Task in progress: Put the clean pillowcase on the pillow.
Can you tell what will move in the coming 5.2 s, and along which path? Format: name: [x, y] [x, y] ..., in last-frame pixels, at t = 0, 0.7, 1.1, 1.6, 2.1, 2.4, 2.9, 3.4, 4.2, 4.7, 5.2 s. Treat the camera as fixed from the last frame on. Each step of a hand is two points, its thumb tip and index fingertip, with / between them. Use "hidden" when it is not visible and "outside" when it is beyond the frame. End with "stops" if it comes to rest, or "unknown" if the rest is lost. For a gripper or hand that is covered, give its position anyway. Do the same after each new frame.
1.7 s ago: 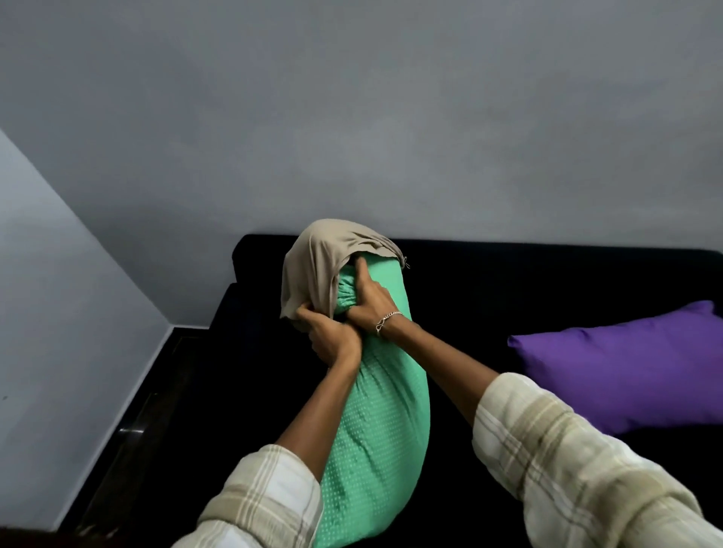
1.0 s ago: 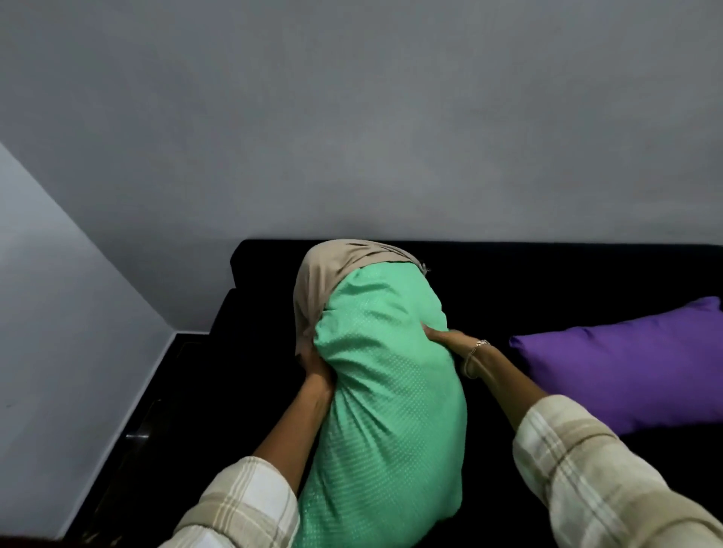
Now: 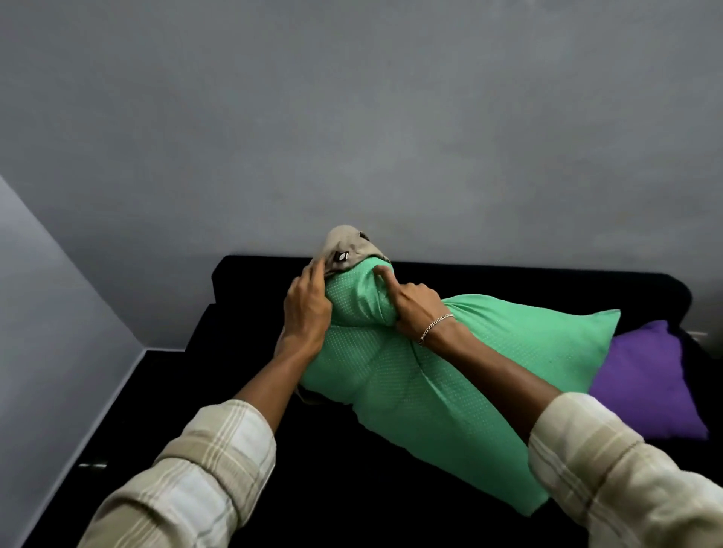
green pillow: [452, 373] [432, 377] [432, 389] [437, 399] [446, 404] [425, 422] [399, 419] [393, 439] [376, 421] [376, 412] [431, 379]
beige pillowcase: [345, 249] [336, 260] [340, 260] [348, 296] [333, 299] [304, 309] [349, 285] [331, 303] [333, 286] [329, 295] [327, 304]
left hand: [309, 289]/[316, 262] [303, 340]/[287, 314] [300, 317]/[297, 303] [362, 363]/[334, 368] [344, 335]/[326, 328] [355, 309]/[333, 297] [355, 315]/[345, 311] [422, 347]/[414, 351] [337, 332]/[327, 313] [341, 386]/[331, 365] [389, 379]/[340, 347]
right hand: [398, 310]/[380, 265] [395, 284]/[393, 270] [392, 283]/[387, 275] [422, 286]/[417, 278] [395, 286]/[413, 266] [369, 376]/[396, 306] [388, 360]/[378, 317] unknown

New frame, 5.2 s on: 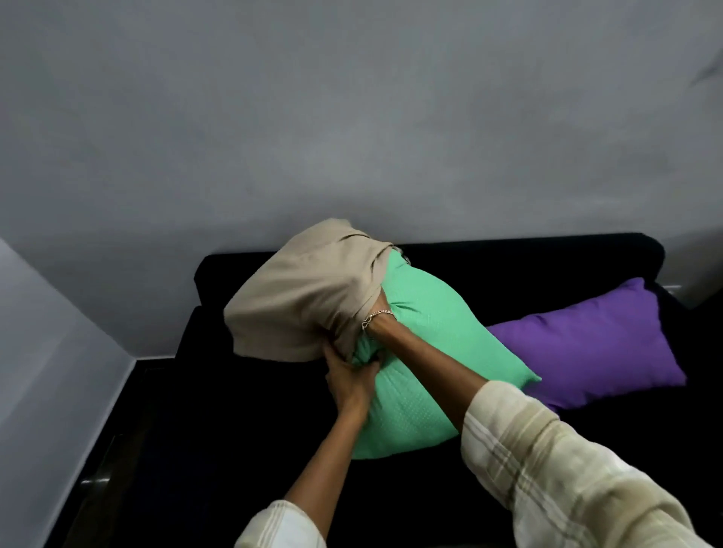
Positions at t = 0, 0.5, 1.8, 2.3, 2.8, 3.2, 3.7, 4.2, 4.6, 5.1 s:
green pillow: [424, 356] [409, 357] [431, 394] [416, 381] [415, 412] [411, 380] [383, 343] [388, 304] [389, 277] [345, 331]
beige pillowcase: [314, 294] [292, 338] [309, 337] [328, 297] [338, 322] [325, 334] [325, 438] [377, 421] [364, 414] [362, 410]
left hand: [383, 361]/[331, 335] [354, 364]/[340, 360] [368, 303]/[375, 308] [360, 347]/[332, 329] [431, 371]/[389, 343] [394, 344]/[389, 331] [359, 306]/[344, 310] [339, 388]/[339, 379] [379, 316]/[378, 333] [290, 290]/[308, 299]
right hand: [362, 321]/[364, 307] [403, 296]/[426, 312] [377, 337]/[368, 322] unknown

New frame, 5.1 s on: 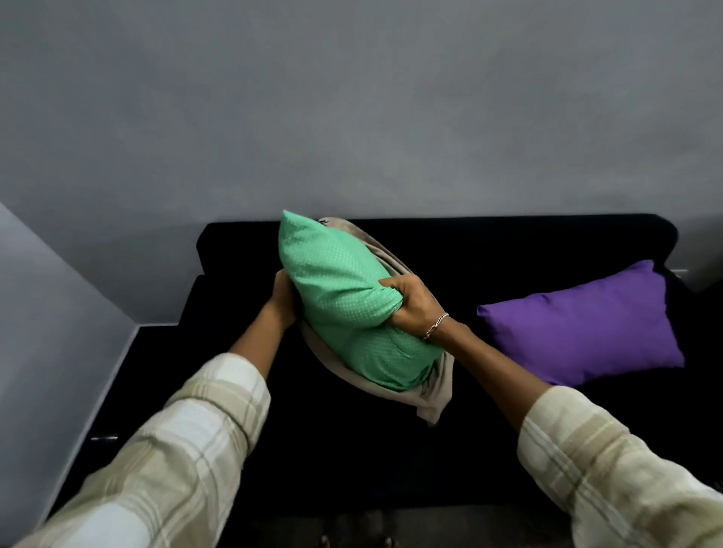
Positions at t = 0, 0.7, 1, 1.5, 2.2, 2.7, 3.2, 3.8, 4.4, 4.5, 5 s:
green pillow: [352, 303] [389, 350] [387, 339] [415, 374] [375, 323] [361, 307] [414, 324] [404, 337] [395, 305] [396, 305] [347, 269]
beige pillowcase: [367, 382] [375, 287] [384, 276] [371, 327] [336, 318] [349, 382] [322, 364] [320, 372] [314, 347] [321, 342] [336, 333]
left hand: [297, 260]/[315, 270] [342, 280]/[353, 280] [349, 261]/[351, 269] [382, 259]/[383, 270] [338, 365]/[333, 376] [313, 311]/[316, 323] [355, 287]/[355, 295] [325, 372]/[336, 359] [302, 285]/[316, 281] [302, 278]/[313, 279] [287, 286]/[257, 283]
right hand: [376, 304]/[375, 308] [410, 336]/[404, 329] [415, 343]/[410, 308] [390, 321]/[390, 302] [392, 266]/[395, 261] [360, 337]/[359, 269] [368, 331]/[361, 313] [373, 334]/[363, 315] [390, 354]/[399, 343] [405, 348]/[413, 343] [414, 298]/[432, 292]

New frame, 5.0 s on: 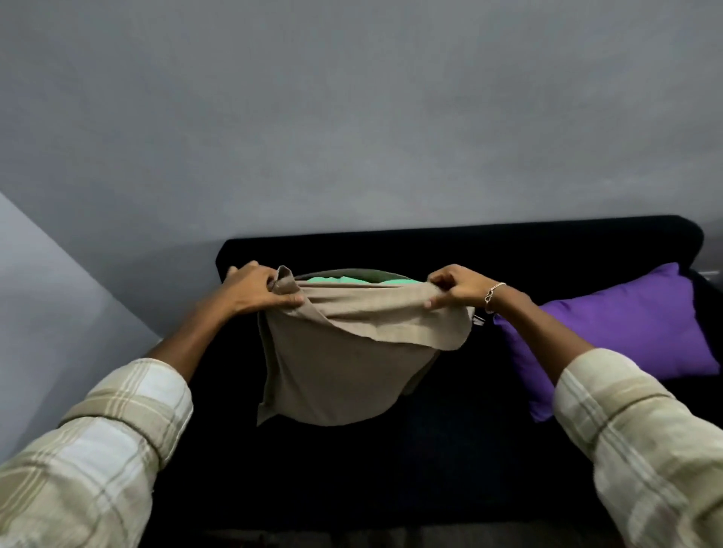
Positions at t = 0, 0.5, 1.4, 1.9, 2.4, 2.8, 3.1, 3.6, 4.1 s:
green pillow: [359, 281] [357, 287] [464, 322] hidden hidden hidden hidden hidden hidden
beige pillowcase: [350, 345] [381, 363] [401, 377] [366, 352] [350, 343] [357, 343] [354, 346] [347, 347] [347, 347]
left hand: [302, 299]/[273, 297] [293, 284]/[290, 279] [365, 366]/[345, 327] [293, 317]/[303, 311] [320, 316]/[313, 303] [332, 350]/[324, 313] [329, 356]/[327, 317] [335, 314]/[322, 301] [289, 318]/[273, 324]
right hand: [426, 309]/[444, 302] [431, 306]/[426, 326] [379, 333]/[402, 328] [438, 313]/[444, 307] [407, 310]/[440, 291] [392, 353]/[398, 308] [394, 351]/[397, 313] [395, 313]/[390, 309] [369, 321]/[367, 321]

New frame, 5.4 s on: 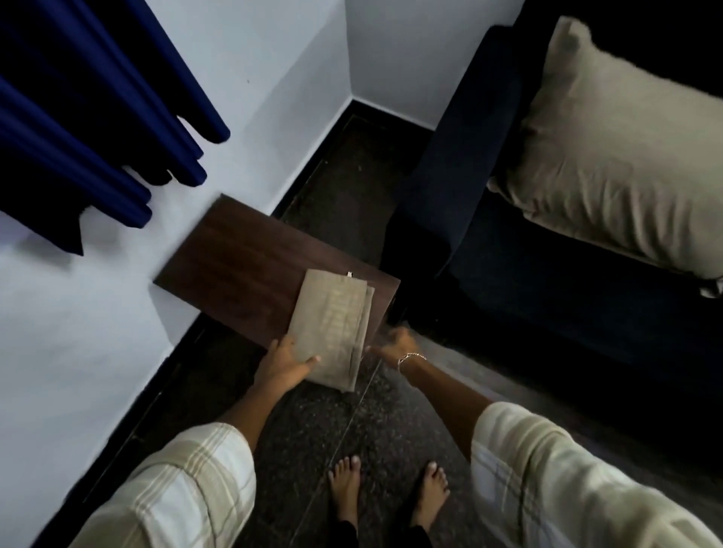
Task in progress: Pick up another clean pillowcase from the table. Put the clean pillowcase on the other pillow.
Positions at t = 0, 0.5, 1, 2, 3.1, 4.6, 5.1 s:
beige pillowcase: [331, 328] [330, 328] [370, 334] outside hidden outside hidden
left hand: [317, 360]/[293, 345] [314, 355]/[295, 355] [356, 349]/[356, 352] outside unknown
right hand: [361, 353]/[387, 338] [331, 357]/[353, 355] [393, 334]/[397, 300] outside unknown

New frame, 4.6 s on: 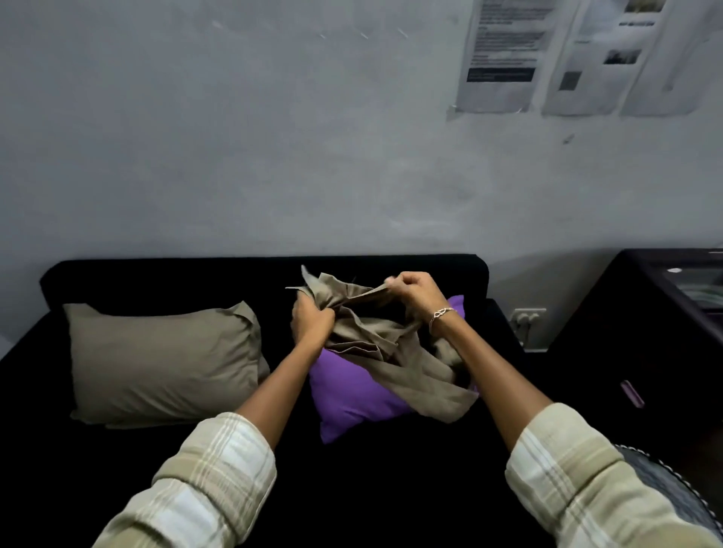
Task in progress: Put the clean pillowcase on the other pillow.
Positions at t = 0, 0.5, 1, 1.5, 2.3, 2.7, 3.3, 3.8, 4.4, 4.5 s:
beige pillowcase: [386, 345] [387, 359] [417, 354] [400, 373] [391, 343] [384, 354] [402, 374] [388, 371] [362, 392] [360, 383]
left hand: [329, 318]/[309, 305] [368, 293]/[376, 282] [342, 301]/[348, 293] [411, 346]/[402, 319] [364, 277]/[365, 286] [320, 278]/[322, 280] [327, 386]/[323, 380] [353, 354]/[339, 327] [333, 375]/[336, 334] [340, 368]/[340, 321]
right hand: [389, 298]/[400, 299] [416, 290]/[407, 278] [466, 333]/[463, 320] [432, 305]/[415, 300] [457, 297]/[480, 309] [450, 332]/[454, 341] [448, 328]/[468, 299] [451, 367]/[462, 371] [411, 386]/[435, 380] [406, 379]/[431, 369]

